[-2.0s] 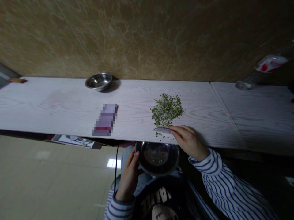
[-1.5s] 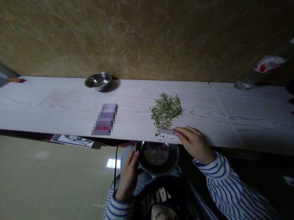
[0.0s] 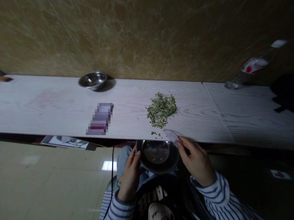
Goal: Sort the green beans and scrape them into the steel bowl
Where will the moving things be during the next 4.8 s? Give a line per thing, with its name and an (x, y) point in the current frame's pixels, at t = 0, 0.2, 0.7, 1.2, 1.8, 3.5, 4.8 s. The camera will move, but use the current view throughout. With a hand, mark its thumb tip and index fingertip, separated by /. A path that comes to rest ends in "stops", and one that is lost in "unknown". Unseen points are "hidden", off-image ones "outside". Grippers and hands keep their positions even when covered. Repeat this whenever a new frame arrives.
large steel bowl: (158, 156) (157, 156) (152, 155) (150, 158) (146, 165) (160, 155) (163, 155)
clear plastic protractor scraper: (171, 135) (165, 137) (157, 132) (159, 136) (164, 130) (165, 117) (171, 119)
left hand: (140, 151)/(137, 145) (139, 152)/(137, 145) (134, 152)/(133, 144) (131, 155)/(129, 148) (125, 163)/(127, 155) (141, 149)/(137, 143) (144, 153)/(141, 145)
right hand: (180, 142)/(176, 137) (173, 145)/(169, 138) (166, 133)/(161, 130) (169, 137)/(163, 134) (171, 133)/(169, 127) (175, 117)/(169, 115) (178, 120)/(173, 116)

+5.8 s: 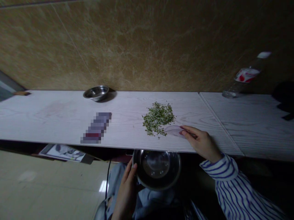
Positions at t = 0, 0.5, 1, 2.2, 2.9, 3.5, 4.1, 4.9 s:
clear plastic protractor scraper: (175, 131) (174, 133) (173, 133) (169, 131) (164, 130) (164, 130) (164, 131) (162, 131)
right hand: (183, 132)/(179, 127) (183, 134)/(179, 130) (181, 134)/(176, 130) (177, 132)/(173, 127) (172, 131)/(167, 127) (171, 130)/(166, 127) stops

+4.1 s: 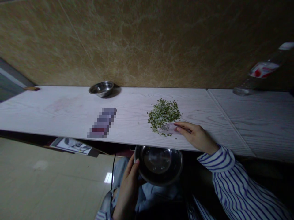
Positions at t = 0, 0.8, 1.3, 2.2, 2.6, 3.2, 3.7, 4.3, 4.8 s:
clear plastic protractor scraper: (169, 128) (167, 128) (169, 130) (172, 137) (171, 135) (166, 135) (159, 140) (179, 128) (176, 126)
left hand: (138, 160)/(134, 152) (138, 159)/(135, 151) (139, 159)/(135, 151) (143, 158)/(140, 150) (143, 158)/(139, 150) (139, 157)/(136, 150) (135, 158)/(132, 151) (136, 159)/(135, 152) (134, 157)/(132, 151)
right hand: (177, 128)/(171, 124) (175, 128)/(170, 124) (177, 129)/(172, 126) (181, 141)/(177, 134) (179, 137)/(176, 132) (175, 137)/(171, 132) (167, 140)/(162, 136) (186, 130)/(182, 125) (182, 129)/(180, 125)

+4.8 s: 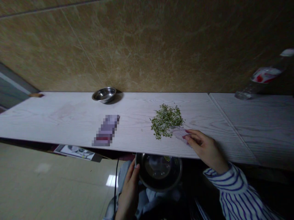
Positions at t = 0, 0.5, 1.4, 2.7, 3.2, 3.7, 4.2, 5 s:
clear plastic protractor scraper: (180, 134) (159, 137) (171, 122) (161, 129) (157, 132) (161, 132) (165, 135) (168, 140)
left hand: (138, 165)/(136, 158) (137, 163)/(136, 156) (141, 160)/(139, 156) (141, 157)/(138, 154) stops
right hand: (186, 137)/(183, 132) (168, 139)/(163, 135) (178, 123)/(175, 120) (170, 128)/(166, 128) (165, 130)/(160, 131) (168, 128)/(164, 130) (175, 132)/(170, 132) (179, 139)/(174, 139)

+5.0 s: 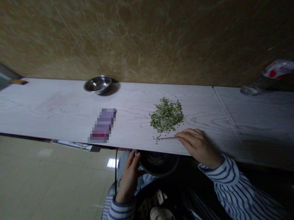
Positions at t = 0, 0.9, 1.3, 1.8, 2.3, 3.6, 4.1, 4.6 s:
clear plastic protractor scraper: (168, 138) (167, 136) (169, 132) (167, 132) (166, 134) (180, 134) (179, 137) (177, 135)
right hand: (179, 137)/(174, 137) (179, 138)/(174, 137) (180, 133)/(175, 132) (177, 133)/(173, 131) (177, 135)/(173, 133) (190, 139)/(186, 137) (190, 142)/(186, 140) (187, 139)/(182, 136)

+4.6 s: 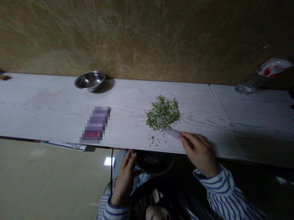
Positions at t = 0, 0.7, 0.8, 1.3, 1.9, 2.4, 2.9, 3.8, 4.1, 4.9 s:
large steel bowl: (154, 163) (152, 162) (152, 162) (153, 162) (152, 163) (152, 163) (152, 164) (150, 166) (153, 169) (163, 171)
clear plastic protractor scraper: (173, 133) (169, 130) (167, 130) (167, 134) (165, 133) (159, 134) (158, 141) (154, 146) (157, 150) (190, 126)
left hand: (135, 154)/(132, 148) (133, 154)/(130, 148) (133, 154)/(130, 149) (133, 154)/(130, 149) (132, 155)/(128, 149) (132, 156)/(130, 149) (132, 156)/(130, 149) (129, 162)/(128, 153) (131, 165)/(130, 156) (140, 162)/(139, 154)
right hand: (183, 137)/(178, 135) (178, 133)/(173, 130) (178, 134)/(173, 131) (178, 136)/(174, 134) (175, 136)/(171, 133) (169, 137)/(164, 134) (170, 141)/(166, 140) (165, 150)/(160, 147) (169, 153)/(164, 149) (199, 131)/(196, 127)

